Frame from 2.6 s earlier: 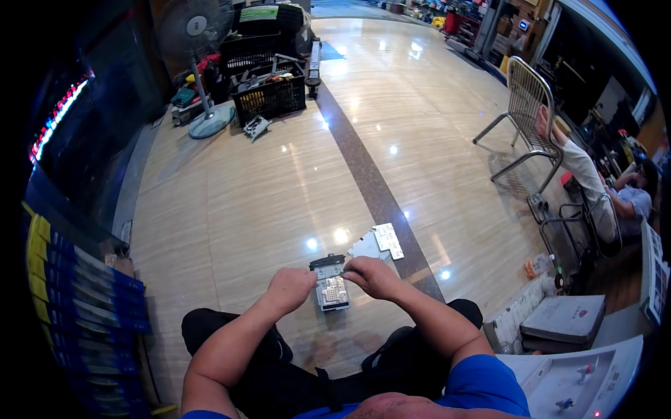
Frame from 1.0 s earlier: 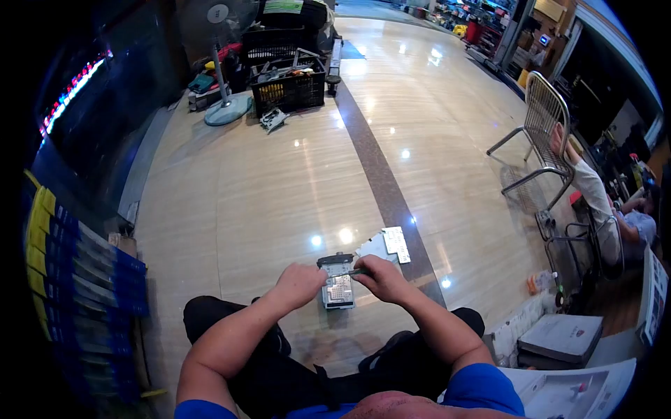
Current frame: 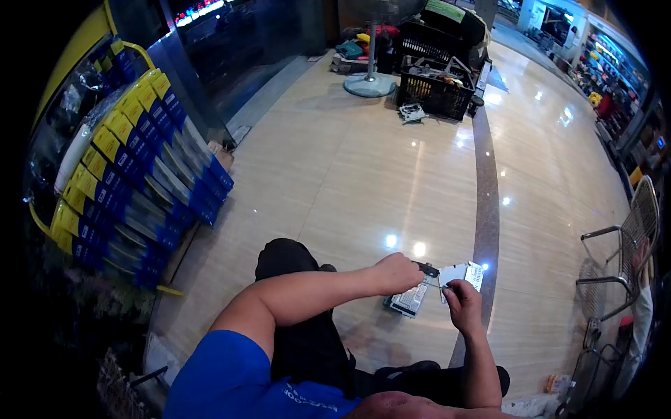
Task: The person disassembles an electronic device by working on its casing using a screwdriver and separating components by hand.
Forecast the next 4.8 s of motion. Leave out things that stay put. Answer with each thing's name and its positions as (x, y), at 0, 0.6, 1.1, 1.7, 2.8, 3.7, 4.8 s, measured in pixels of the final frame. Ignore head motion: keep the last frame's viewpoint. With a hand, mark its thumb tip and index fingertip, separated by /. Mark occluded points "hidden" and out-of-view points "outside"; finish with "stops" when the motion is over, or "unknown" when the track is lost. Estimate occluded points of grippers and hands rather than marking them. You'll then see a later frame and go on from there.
left hand: (411, 281)/(405, 281) (409, 281)/(405, 281) (413, 284)/(407, 279) (418, 283)/(412, 277) (418, 278)/(417, 277) (420, 273)/(419, 271) (421, 267)/(426, 265)

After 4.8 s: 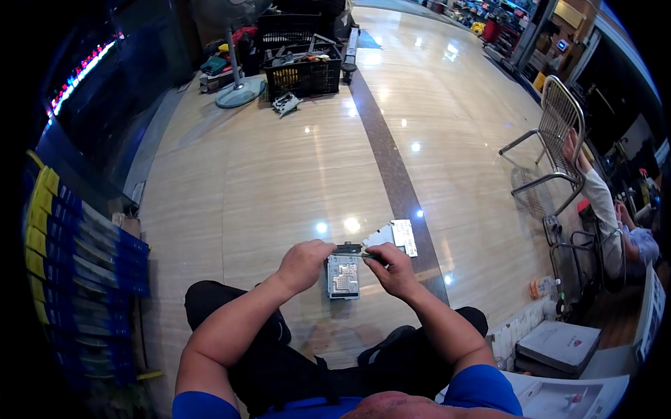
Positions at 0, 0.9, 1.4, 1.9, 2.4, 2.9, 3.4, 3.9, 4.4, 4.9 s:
left hand: (327, 255)/(331, 251) (332, 255)/(334, 252) (330, 250)/(332, 247) (328, 243)/(331, 241) (322, 230)/(327, 236) (327, 236)/(334, 243) (330, 243)/(335, 248) stops

